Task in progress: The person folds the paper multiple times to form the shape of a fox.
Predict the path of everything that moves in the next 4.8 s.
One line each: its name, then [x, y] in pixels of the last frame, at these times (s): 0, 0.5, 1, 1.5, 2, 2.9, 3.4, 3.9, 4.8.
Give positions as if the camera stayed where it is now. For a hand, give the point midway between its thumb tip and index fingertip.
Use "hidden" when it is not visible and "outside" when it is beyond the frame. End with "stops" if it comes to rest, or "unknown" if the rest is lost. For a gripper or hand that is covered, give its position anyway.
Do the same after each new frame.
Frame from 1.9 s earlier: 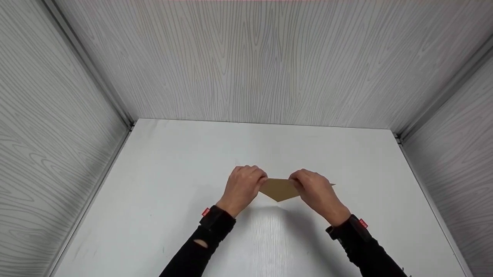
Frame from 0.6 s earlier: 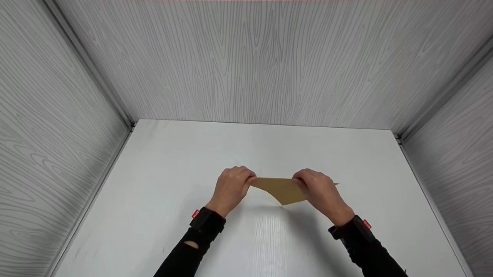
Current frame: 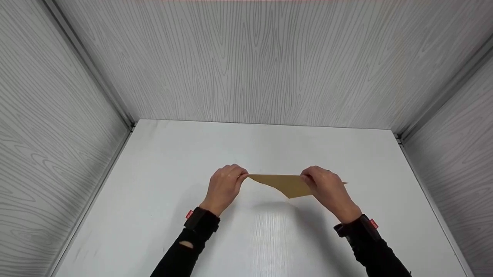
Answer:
yellow origami paper: [290, 185] [290, 187] [281, 187] [278, 188] [276, 197] [273, 214] [275, 208] [274, 204] [274, 201]
left hand: [245, 172] [244, 175] [258, 171] [257, 179] [253, 181] [244, 196] [247, 190] [256, 202] [260, 202]
right hand: [299, 175] [299, 177] [289, 178] [288, 178] [292, 181] [287, 195] [289, 190] [288, 187] [275, 206]

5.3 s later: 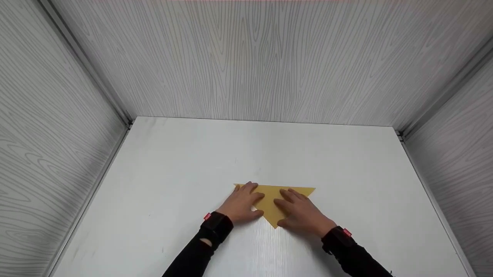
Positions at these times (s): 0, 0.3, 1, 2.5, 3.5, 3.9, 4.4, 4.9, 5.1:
right hand: [274, 207] [274, 206] [274, 206] [281, 208] [280, 199] stops

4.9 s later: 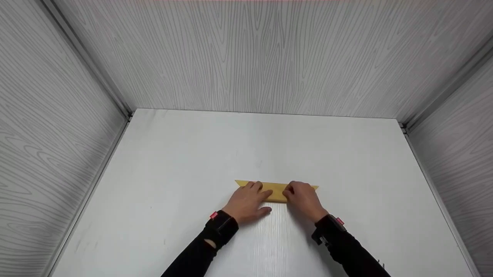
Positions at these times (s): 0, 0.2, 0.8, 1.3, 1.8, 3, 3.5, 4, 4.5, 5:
right hand: [282, 189] [282, 188] [282, 188] [282, 188] [282, 188] [276, 197] [277, 197] [286, 199] [299, 199] [284, 195]

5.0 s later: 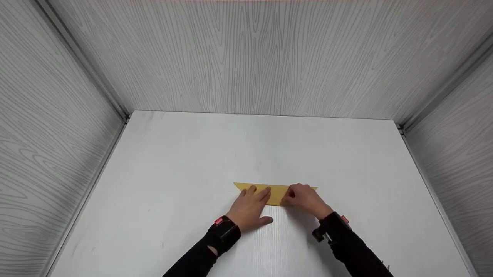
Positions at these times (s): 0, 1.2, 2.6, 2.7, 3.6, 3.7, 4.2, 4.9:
left hand: [268, 202] [269, 191] [263, 194] [259, 194] [264, 195] [263, 195] [255, 196] [253, 199]

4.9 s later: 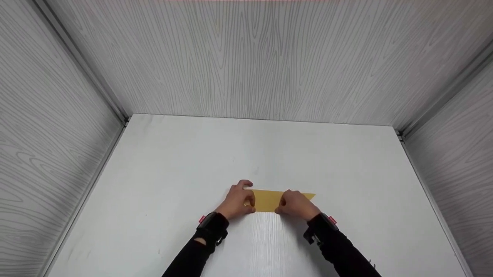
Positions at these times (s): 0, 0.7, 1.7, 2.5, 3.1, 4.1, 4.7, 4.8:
left hand: [250, 204] [260, 201] [259, 201] [259, 201] [259, 201] [265, 200] [252, 200] [250, 200]
right hand: [275, 208] [275, 208] [270, 209] [295, 208] [293, 207] [275, 208] stops

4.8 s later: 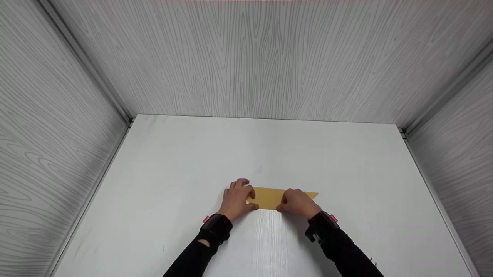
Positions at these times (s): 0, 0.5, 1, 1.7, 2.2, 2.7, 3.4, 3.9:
left hand: [253, 198] [250, 199] [269, 197] [268, 194] [266, 195] [269, 207] [272, 210] [271, 211]
right hand: [276, 205] [282, 203] [283, 203] [287, 192] [285, 194] [279, 191] [283, 184] [280, 176]

